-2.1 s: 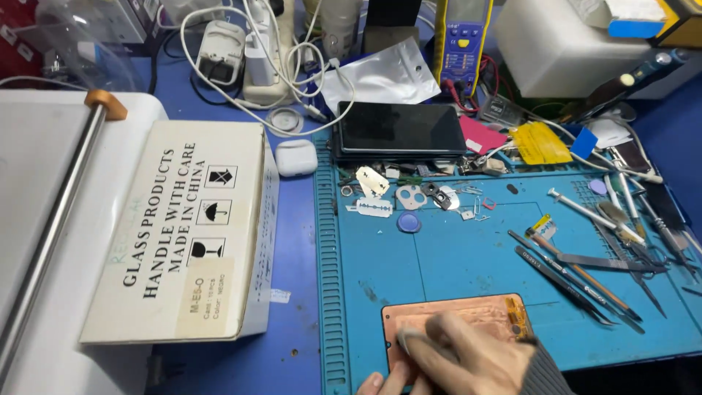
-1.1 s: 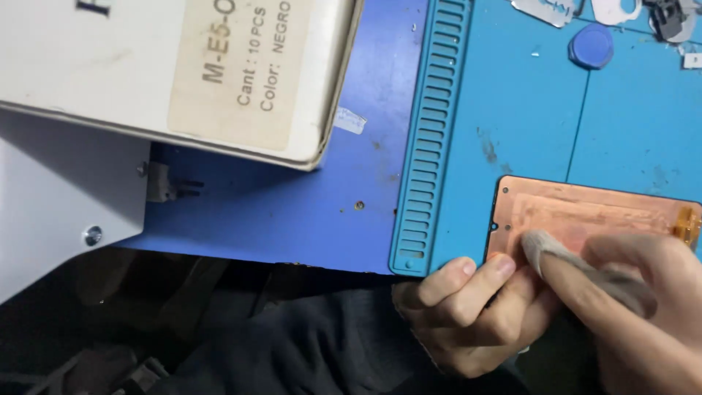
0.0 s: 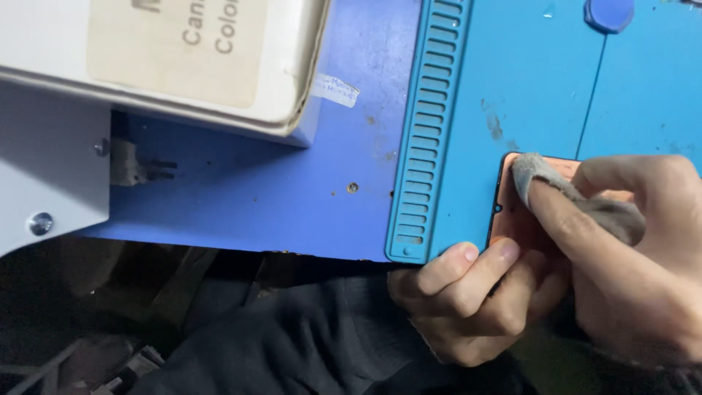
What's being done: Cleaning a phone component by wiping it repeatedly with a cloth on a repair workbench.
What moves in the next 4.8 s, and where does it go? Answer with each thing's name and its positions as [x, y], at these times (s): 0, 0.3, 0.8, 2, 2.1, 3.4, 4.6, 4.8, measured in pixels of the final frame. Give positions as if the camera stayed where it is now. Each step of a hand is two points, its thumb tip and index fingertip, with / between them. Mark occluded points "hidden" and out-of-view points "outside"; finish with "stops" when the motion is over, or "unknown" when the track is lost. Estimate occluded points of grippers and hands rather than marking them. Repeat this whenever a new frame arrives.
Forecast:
grey cleaning cloth: [573, 197] [575, 203] [581, 195] [667, 209] [649, 194] [582, 178] outside [636, 194]
left hand: [568, 279]/[576, 253] [553, 293]/[586, 259] [563, 292]/[590, 260] outside outside [685, 279]/[685, 260] [686, 279]/outside [666, 300]/[685, 263]
right hand: [570, 266]/[547, 216] [533, 192]/[591, 260] [557, 219]/[537, 198] [685, 226]/[665, 227] [664, 246]/[641, 197] [649, 195]/[634, 178] outside/[687, 211] [630, 237]/[603, 199]

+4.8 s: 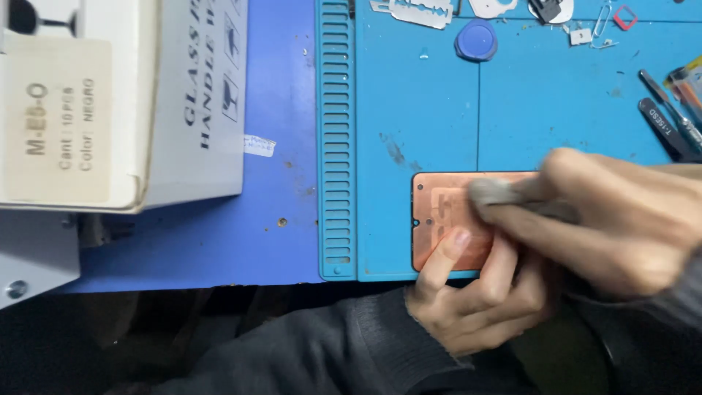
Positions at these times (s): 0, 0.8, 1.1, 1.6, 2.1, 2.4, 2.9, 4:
grey cleaning cloth: [510, 196] [485, 198] [507, 200] [568, 203] [528, 197] [533, 203] [487, 198] [478, 200]
left hand: [533, 287]/[554, 251] [523, 281]/[543, 263] [526, 275]/[542, 259] [543, 254]/[545, 238] [527, 262]/[540, 233] [539, 270]/[545, 244] [527, 279]/[543, 260] [531, 276]/[545, 248]
right hand: [513, 235]/[487, 204] [477, 217]/[512, 217] [467, 207]/[556, 247] [564, 243]/[541, 201] [504, 203]/[556, 212] [492, 207]/[583, 259] [477, 209]/[518, 200] [507, 206]/[554, 238]

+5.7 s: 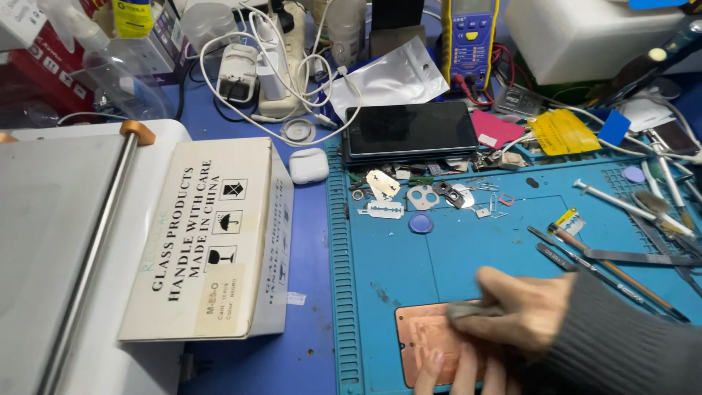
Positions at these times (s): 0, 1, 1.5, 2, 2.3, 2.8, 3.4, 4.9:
grey cleaning cloth: [469, 313] [449, 336] [481, 341] [495, 343] [486, 345] [471, 345] [454, 345] [490, 361]
left hand: [520, 394]/[507, 383] outside outside/[496, 391] outside/[478, 386] [487, 392]/[487, 383] outside/[476, 390] outside outside/[493, 393]
right hand: [449, 322]/[494, 314] [423, 357]/[414, 335] [461, 353]/[522, 378] [469, 350]/[481, 363] [467, 356]/[486, 366] [446, 358]/[504, 390] [452, 350]/[502, 391] [450, 367]/outside

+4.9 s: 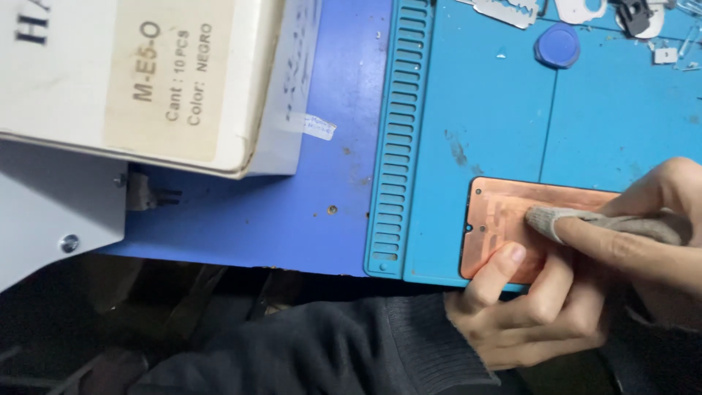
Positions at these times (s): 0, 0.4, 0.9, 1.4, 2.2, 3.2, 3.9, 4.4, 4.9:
grey cleaning cloth: [587, 222] [556, 212] [539, 205] [548, 214] [558, 230] [568, 234] [568, 243] [566, 245] [571, 262]
left hand: [601, 287]/[609, 270] [587, 299]/[600, 279] [581, 293]/[601, 272] [581, 296]/[606, 277] [490, 297]/[488, 315] [590, 288]/[613, 277] [559, 276]/[594, 280] [557, 295]/[590, 280] [574, 300]/[601, 281]
right hand: [515, 212]/[591, 282] [505, 209]/[602, 286] [551, 226]/[614, 245] [529, 218]/[604, 283] [506, 228]/[518, 313] [538, 232]/[607, 291] [503, 229]/[573, 295] [491, 236]/[556, 323] [497, 264]/[496, 311]

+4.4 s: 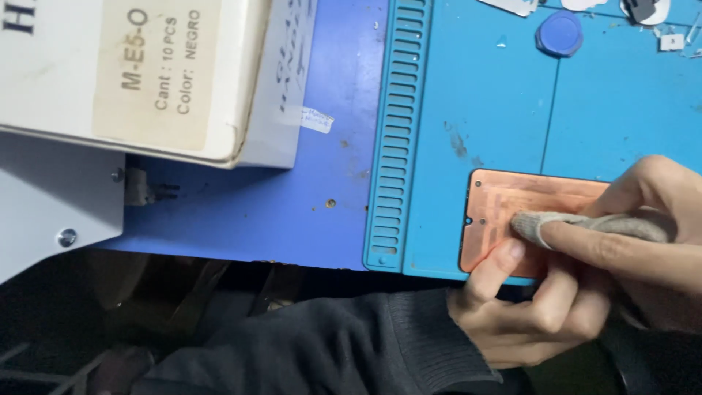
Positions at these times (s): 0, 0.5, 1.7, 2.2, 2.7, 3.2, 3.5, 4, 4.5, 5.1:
grey cleaning cloth: [576, 225] [583, 240] [548, 247] [535, 223] [539, 206] [548, 205] [537, 192] [534, 191] [536, 181] [553, 247]
left hand: [566, 274]/[602, 258] [583, 280]/[612, 260] [535, 320]/[575, 296] [539, 315]/[577, 288] [532, 307]/[575, 293] [532, 315]/[573, 296] [530, 310]/[556, 293] [521, 295]/[555, 293] [530, 322]/[567, 301] [539, 326]/[573, 304]
right hand: [498, 217]/[564, 304] [506, 242]/[503, 292] [553, 266]/[520, 228] [566, 253]/[520, 217] [534, 256]/[521, 200] [543, 231]/[523, 197] [530, 230]/[518, 182] [529, 230]/[513, 187] [533, 218]/[514, 173] [552, 262]/[524, 203]

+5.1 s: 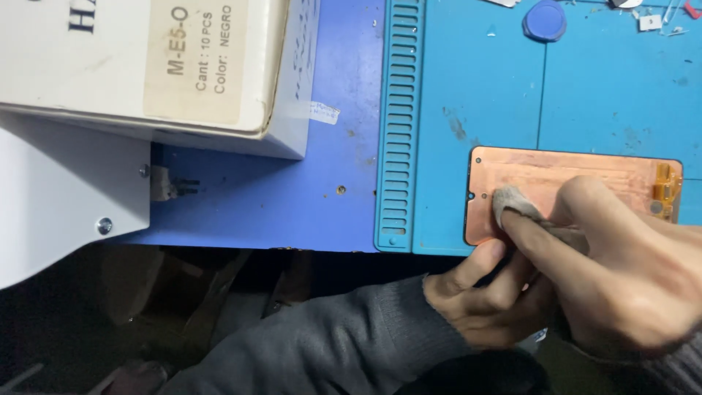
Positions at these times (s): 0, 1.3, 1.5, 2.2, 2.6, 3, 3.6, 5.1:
grey cleaning cloth: [530, 215] [551, 166] [557, 219] [668, 145] [658, 206] [648, 265] [634, 347] outside
left hand: [534, 298]/[563, 274] [566, 299]/[583, 258] [571, 261]/[592, 246] [581, 280]/[613, 253] [633, 355]/[675, 341] outside outside/[701, 357] outside
right hand: [530, 228]/[500, 180] [548, 215]/[528, 159] [567, 261]/[530, 198] [658, 195]/[642, 147] unknown

